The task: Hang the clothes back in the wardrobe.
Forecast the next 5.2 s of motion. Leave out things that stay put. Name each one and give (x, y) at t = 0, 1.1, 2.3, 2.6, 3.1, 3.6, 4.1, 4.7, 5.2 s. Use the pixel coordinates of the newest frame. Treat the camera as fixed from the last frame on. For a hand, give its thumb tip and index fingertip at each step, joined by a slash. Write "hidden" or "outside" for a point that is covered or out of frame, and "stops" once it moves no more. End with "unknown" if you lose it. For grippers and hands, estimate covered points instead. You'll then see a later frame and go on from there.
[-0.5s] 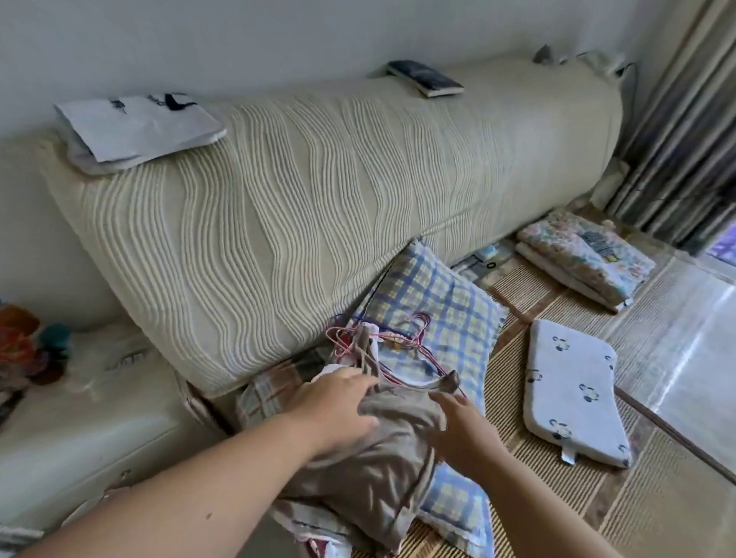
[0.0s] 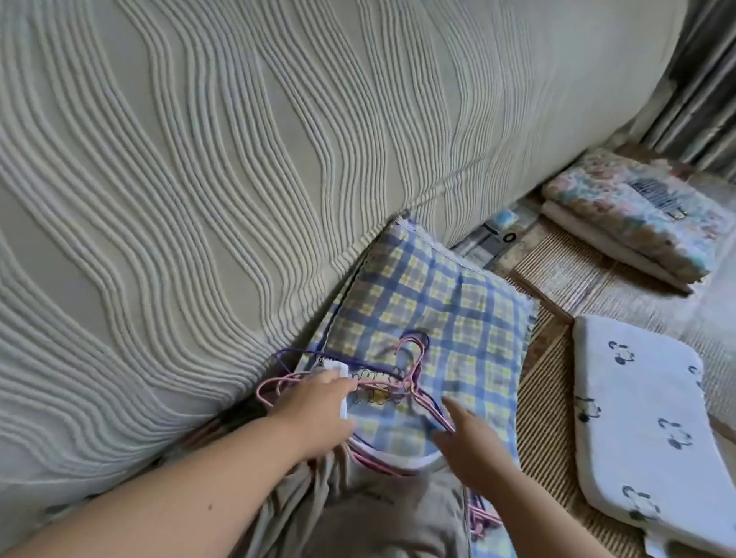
bunch of tank tops on pink and purple hangers: (385, 495) (347, 554) hidden hidden hidden hidden hidden hidden hidden
left hand: (356, 416)/(361, 369) (381, 380)/(343, 367) unknown
right hand: (432, 425)/(440, 389) (366, 457)/(350, 477) unknown

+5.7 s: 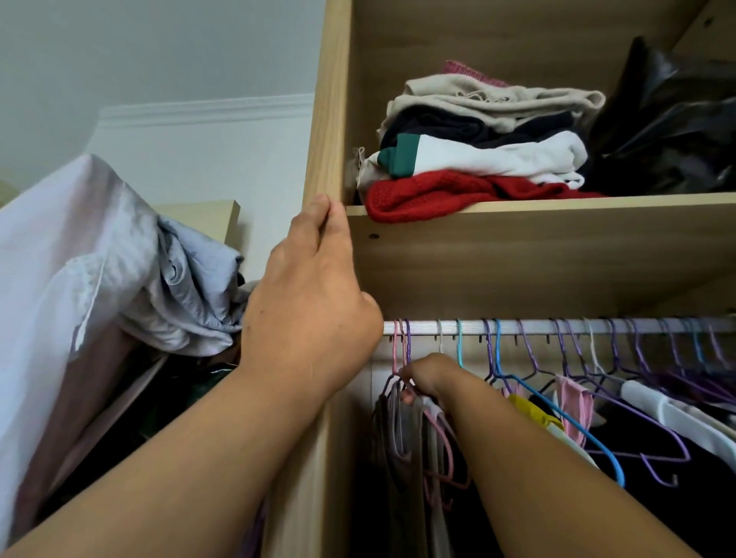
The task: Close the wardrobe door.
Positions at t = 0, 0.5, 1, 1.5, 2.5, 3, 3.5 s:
bunch of tank tops on pink and purple hangers: (412, 472) (415, 553) (415, 553) (415, 553) (415, 553) (415, 553) hidden
left hand: (351, 282)/(333, 180) (370, 305)/(341, 206) outside outside outside outside outside/(428, 537)
right hand: (401, 377)/(402, 383) (470, 366)/(472, 306) outside outside outside outside/(720, 445) outside/(526, 456)

